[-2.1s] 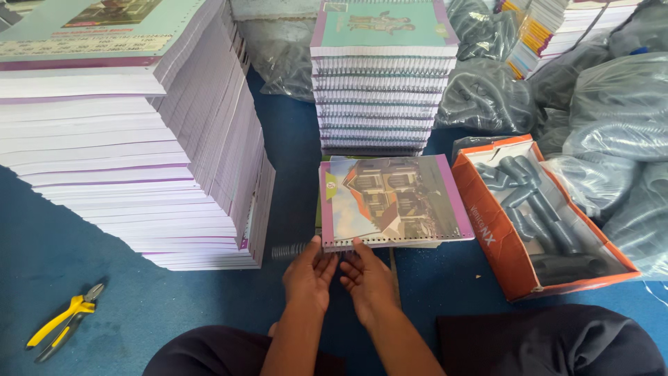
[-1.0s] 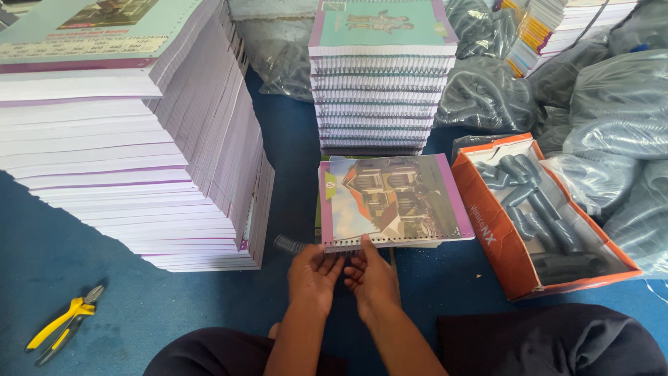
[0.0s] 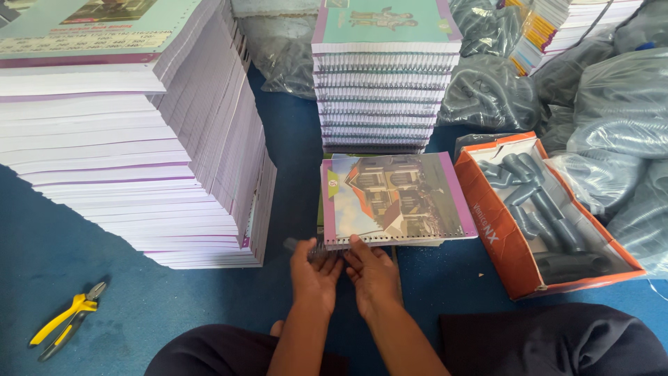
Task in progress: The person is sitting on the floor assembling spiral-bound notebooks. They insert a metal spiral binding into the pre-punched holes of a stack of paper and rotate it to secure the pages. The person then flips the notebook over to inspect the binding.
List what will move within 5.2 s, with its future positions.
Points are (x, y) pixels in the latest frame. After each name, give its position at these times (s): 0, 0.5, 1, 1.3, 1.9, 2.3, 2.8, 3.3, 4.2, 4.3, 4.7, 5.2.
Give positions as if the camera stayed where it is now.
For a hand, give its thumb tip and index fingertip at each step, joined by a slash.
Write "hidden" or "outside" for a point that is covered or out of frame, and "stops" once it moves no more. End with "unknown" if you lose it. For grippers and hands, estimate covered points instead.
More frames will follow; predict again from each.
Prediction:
left hand: (310, 240)/(316, 242) (318, 233)/(322, 245) (323, 243)/(319, 243) (323, 233)/(326, 242) (329, 238)/(325, 244) (316, 237)/(321, 238) (322, 248)/(321, 242) (322, 240)/(323, 247) (325, 236)/(325, 245) (322, 233)/(328, 248) (327, 248)/(323, 239) (314, 234)/(322, 243)
right hand: (355, 238)/(359, 242) (350, 250)/(356, 235) (354, 235)/(356, 250) (355, 246)/(353, 244) (365, 236)/(358, 247) (373, 237)/(370, 246) (373, 231)/(365, 245) (379, 231)/(366, 235) (359, 248)/(363, 233) (356, 250)/(362, 233) (361, 235)/(358, 245) (357, 247)/(361, 242)

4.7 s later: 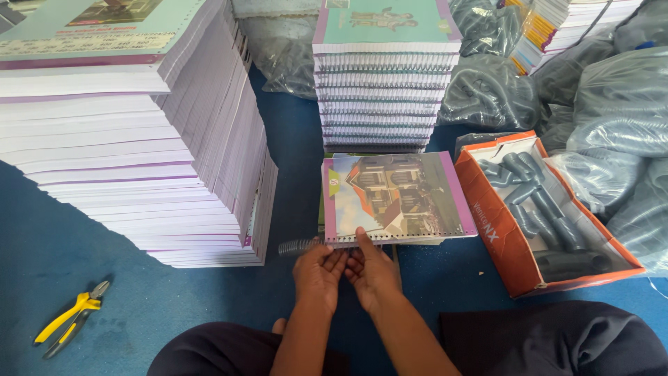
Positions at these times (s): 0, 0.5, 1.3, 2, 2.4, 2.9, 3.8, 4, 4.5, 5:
left hand: (326, 246)/(322, 237) (313, 232)/(321, 241) (316, 235)/(324, 240) (322, 229)/(328, 243) (325, 243)/(314, 232) (324, 230)/(329, 245) (327, 242)/(318, 234) (329, 234)/(322, 233) (326, 238)/(326, 238) (320, 232)/(328, 236)
right hand: (360, 232)/(357, 242) (356, 244)/(360, 239) (380, 230)/(362, 239) (366, 233)/(362, 227) (362, 233)/(362, 240) (356, 244)/(363, 227) (364, 239)/(362, 239) (364, 237)/(361, 236) (365, 230)/(366, 241) (366, 239)/(365, 247)

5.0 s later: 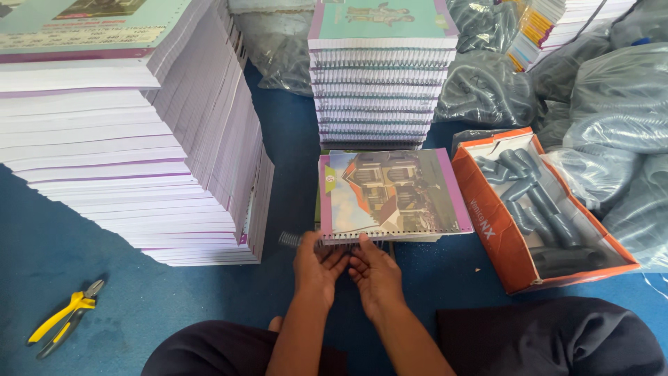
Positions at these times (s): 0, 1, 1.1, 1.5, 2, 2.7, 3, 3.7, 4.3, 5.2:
left hand: (317, 230)/(326, 234) (315, 233)/(316, 242) (315, 228)/(318, 241) (332, 239)/(329, 236) (317, 229)/(324, 233) (318, 229)/(325, 241) (326, 241)/(326, 237) (315, 237)/(318, 237) (316, 226)/(324, 243) (311, 231)/(320, 237)
right hand: (364, 237)/(363, 245) (378, 231)/(368, 230) (365, 238)/(366, 226) (371, 225)/(362, 240) (362, 237)/(367, 236) (363, 238)/(365, 234) (364, 230)/(364, 244) (390, 229)/(371, 236) (365, 238)/(366, 227) (361, 235)/(363, 237)

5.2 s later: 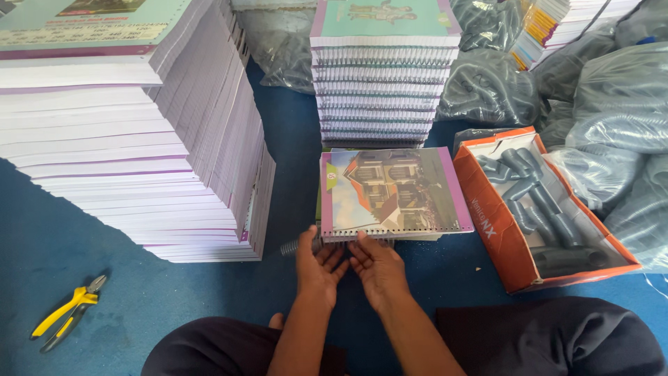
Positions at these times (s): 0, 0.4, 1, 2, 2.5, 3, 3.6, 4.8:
left hand: (312, 230)/(321, 237) (324, 228)/(332, 242) (334, 234)/(335, 239) (324, 230)/(324, 237) (328, 235)/(327, 231) (316, 227)/(327, 236) (335, 228)/(337, 239) (321, 238)/(322, 233)
right hand: (362, 234)/(364, 237) (363, 236)/(357, 233) (363, 228)/(360, 243) (388, 225)/(371, 233) (387, 220)/(373, 239) (367, 234)/(371, 231) (372, 243)/(373, 231) (402, 225)/(381, 238)

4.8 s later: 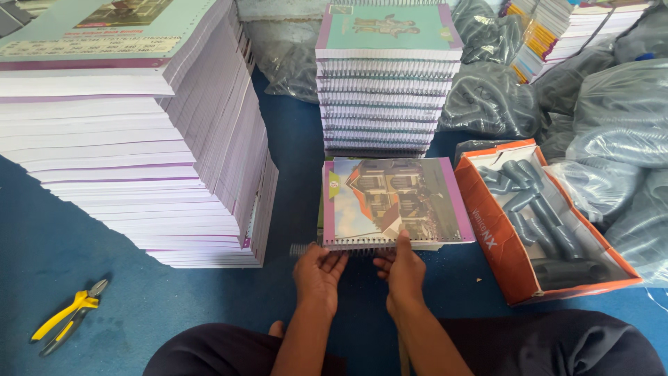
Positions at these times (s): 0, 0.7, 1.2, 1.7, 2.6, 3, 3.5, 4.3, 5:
left hand: (324, 245)/(325, 240) (333, 237)/(338, 236) (336, 234)/(344, 248) (325, 238)/(324, 248) (324, 232)/(341, 245) (317, 244)/(316, 238) (335, 241)/(338, 242) (336, 236)/(338, 240) (330, 235)/(339, 237)
right hand: (405, 233)/(383, 246) (383, 238)/(380, 242) (376, 245)/(378, 240) (384, 236)/(373, 242) (385, 241)/(380, 242) (391, 235)/(382, 246) (408, 235)/(392, 241) (384, 238)/(383, 244) (382, 239)/(380, 242)

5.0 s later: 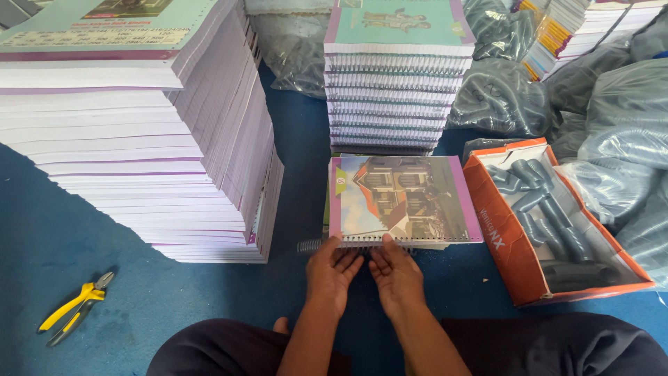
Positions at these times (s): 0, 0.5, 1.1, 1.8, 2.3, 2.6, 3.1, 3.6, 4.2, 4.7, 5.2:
right hand: (387, 239)/(386, 242) (389, 234)/(386, 235) (386, 235)/(383, 242) (388, 232)/(383, 243) (420, 237)/(400, 241) (419, 233)/(397, 242) (402, 232)/(395, 243) (387, 241)/(388, 237) (383, 239)/(385, 240) (426, 240)/(402, 239) (427, 244)/(408, 242)

